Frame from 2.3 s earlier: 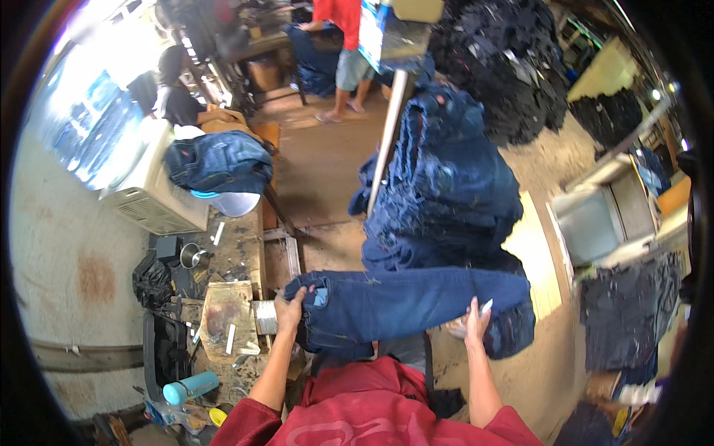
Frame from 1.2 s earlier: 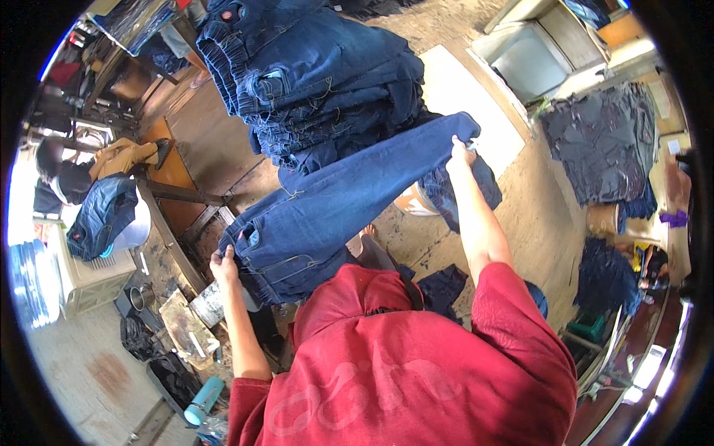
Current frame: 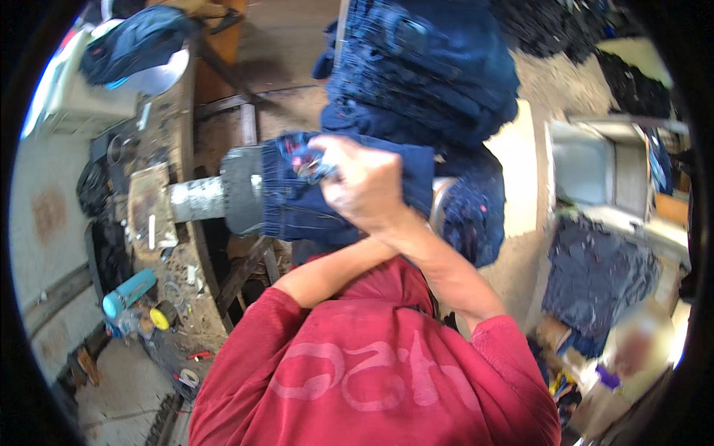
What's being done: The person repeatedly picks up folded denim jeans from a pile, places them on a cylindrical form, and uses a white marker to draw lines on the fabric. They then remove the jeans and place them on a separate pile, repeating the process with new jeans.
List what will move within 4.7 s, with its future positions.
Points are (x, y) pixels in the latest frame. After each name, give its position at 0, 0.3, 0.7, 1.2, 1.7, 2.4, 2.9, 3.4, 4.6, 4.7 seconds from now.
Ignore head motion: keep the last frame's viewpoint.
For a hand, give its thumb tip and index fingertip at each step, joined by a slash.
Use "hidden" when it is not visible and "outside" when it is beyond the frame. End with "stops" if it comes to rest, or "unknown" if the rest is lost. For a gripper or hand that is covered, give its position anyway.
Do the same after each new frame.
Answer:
blue denim jeans: (324, 206) (416, 178) (324, 187) (335, 189) (319, 192) (323, 194) (325, 194) stops
white marker: (316, 169) (592, 185) (506, 204) (371, 189) (352, 177) (354, 175) (358, 178) (360, 179) stops
left hand: (422, 229)/(427, 212) (396, 207)/(398, 175) (278, 192)/(269, 154) (385, 150)/(358, 151) (383, 139)/(364, 141) stops
right hand: (340, 170)/(327, 151) (569, 159)/(580, 155) (496, 194)/(497, 200) (367, 192)/(374, 182) (353, 174)/(353, 175) (355, 173)/(355, 171) (357, 173)/(357, 172) (361, 175)/(360, 173) (362, 175)/(364, 180) (362, 178)/(364, 181)

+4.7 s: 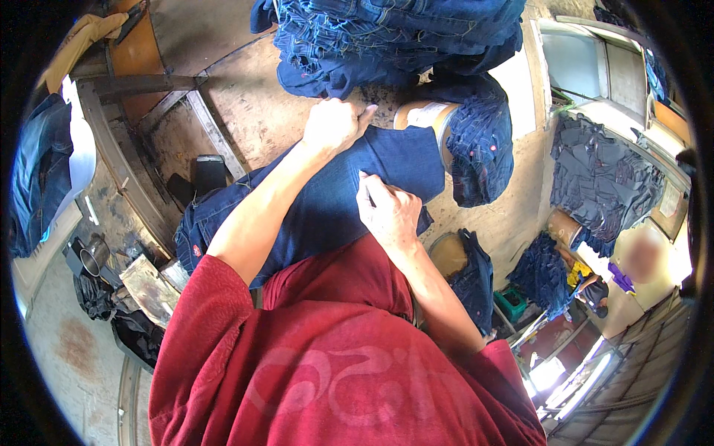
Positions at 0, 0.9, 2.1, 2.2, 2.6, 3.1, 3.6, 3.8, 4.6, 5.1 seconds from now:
blue denim jeans: (329, 203) (333, 185) (318, 196) stops
white marker: (367, 187) (471, 146) (291, 219) (293, 225) (296, 222) (296, 216) (299, 213) (302, 219) stops
left hand: (375, 111)/(352, 120) (314, 244)/(302, 205) (286, 189)/(269, 174) (285, 188)/(269, 174) (285, 187)/(280, 170) (282, 187)/(285, 164) (286, 188)/(283, 171) (284, 187)/(279, 172) (286, 180)/(284, 169) (288, 177)/(289, 167)
right hand: (364, 181)/(367, 186) (461, 133)/(455, 144) (288, 216)/(288, 212) (288, 218)/(288, 214) (293, 216)/(292, 211) (291, 212)/(292, 209) (298, 210)/(297, 207) (300, 211)/(299, 208) (301, 220)/(300, 218) (304, 217)/(304, 216)

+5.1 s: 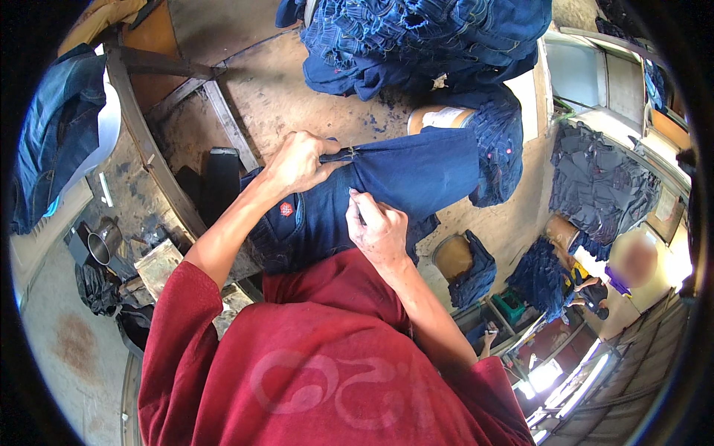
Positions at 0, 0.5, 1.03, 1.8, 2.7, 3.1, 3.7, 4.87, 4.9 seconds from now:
blue denim jeans: (371, 182) (374, 184) (373, 181) (361, 184) (362, 198) (370, 201) stops
white marker: (358, 207) (361, 214) (361, 207) (383, 207) (438, 243) (426, 252) (432, 260) (386, 276) (392, 272)
left hand: (338, 164)/(339, 154) (338, 164)/(337, 154) (337, 163)/(337, 153) (334, 170)/(320, 149) (316, 239)/(325, 229) (328, 242)/(330, 218) (327, 267)/(338, 247) (326, 246)/(333, 229) (326, 246)/(333, 228)
right hand: (355, 203)/(356, 202) (356, 203)/(357, 202) (358, 202)/(358, 198) (375, 207)/(380, 197) (429, 240)/(425, 232) (418, 250)/(414, 240) (424, 258)/(424, 250) (382, 271)/(386, 271) (379, 273)/(384, 273)

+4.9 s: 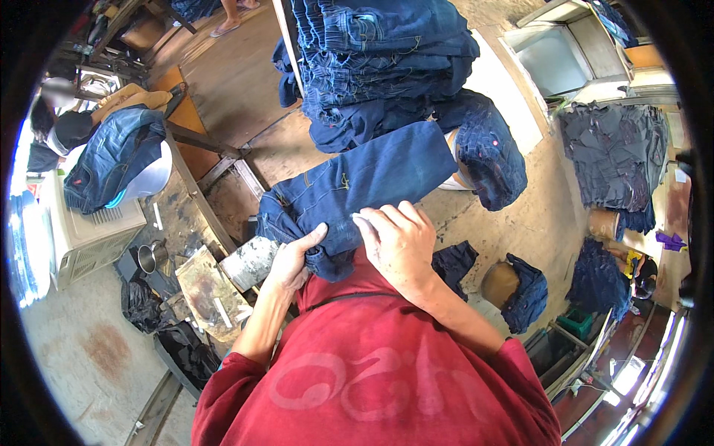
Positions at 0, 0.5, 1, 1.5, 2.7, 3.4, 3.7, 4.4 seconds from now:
white marker: (366, 222) (368, 235) (369, 239) (367, 238) (359, 232) (444, 169) (421, 177) (437, 171)
left hand: (320, 226)/(329, 218) (317, 227)/(330, 222) (317, 231)/(332, 230) (327, 253)/(334, 242) (323, 245)/(335, 236) (316, 203)/(305, 206) (381, 184)/(377, 179) (412, 187)/(406, 185)
right hand: (355, 224)/(359, 223) (364, 233)/(366, 229) (364, 236)/(369, 232) (368, 239)/(372, 234) (361, 235)/(360, 229) (427, 165)/(436, 162) (416, 171)/(418, 164) (424, 169)/(430, 175)

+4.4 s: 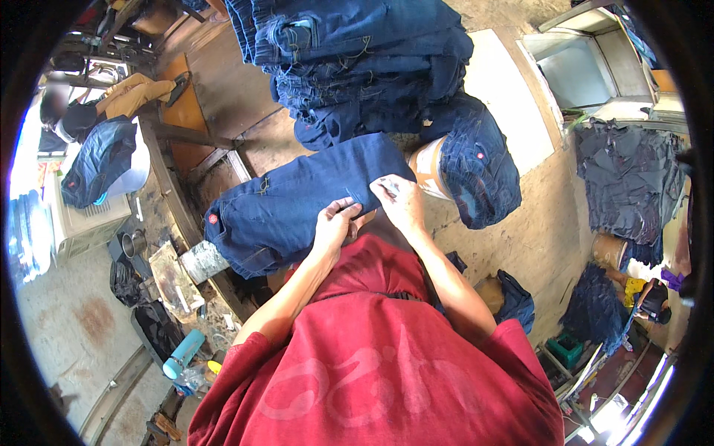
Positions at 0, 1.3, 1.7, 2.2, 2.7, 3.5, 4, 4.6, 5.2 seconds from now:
white marker: (386, 188) (390, 194) (352, 215) (353, 212) (361, 212) (366, 227) (429, 202) (418, 195) (444, 169)
left hand: (356, 203)/(354, 200) (349, 218)/(352, 203) (337, 235)/(347, 187) (338, 236)/(353, 189) (339, 236)/(352, 186) (347, 224)/(354, 197) (338, 218)/(340, 225) (343, 203)/(350, 214) (253, 210)/(233, 201)
right hand: (370, 185)/(379, 191) (379, 197)/(386, 196) (356, 220)/(358, 215) (351, 222)/(353, 218) (358, 229)/(360, 218) (367, 232)/(365, 225) (423, 205)/(424, 197) (410, 197)/(416, 202) (431, 159)/(435, 174)

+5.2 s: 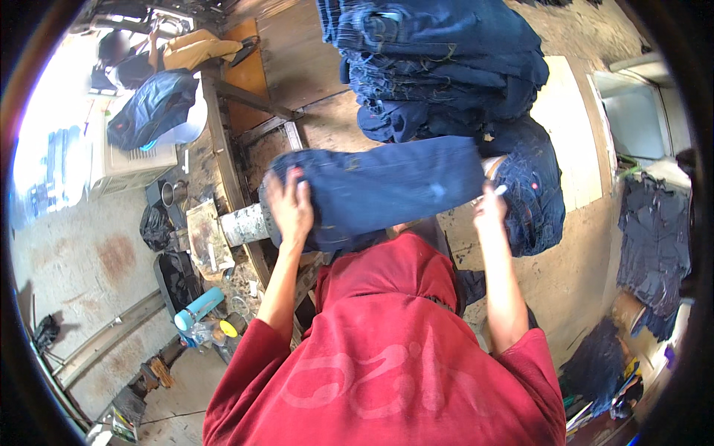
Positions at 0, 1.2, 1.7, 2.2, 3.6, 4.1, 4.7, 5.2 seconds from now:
blue denim jeans: (374, 190) (365, 185) (343, 197) (345, 194) (346, 187) stops
white marker: (498, 191) (393, 236) (417, 222) (358, 222) (353, 219) (353, 216) (355, 207) (357, 210)
left hand: (305, 187)/(286, 174) (294, 211)/(314, 197) (252, 222)/(244, 205) (380, 154)/(354, 164) (375, 132)/(365, 140) stops
right hand: (488, 178)/(488, 194) (370, 243)/(384, 245) (412, 222)/(417, 220) (355, 220)/(354, 209) (353, 215)/(350, 205) (355, 210)/(352, 209) stops

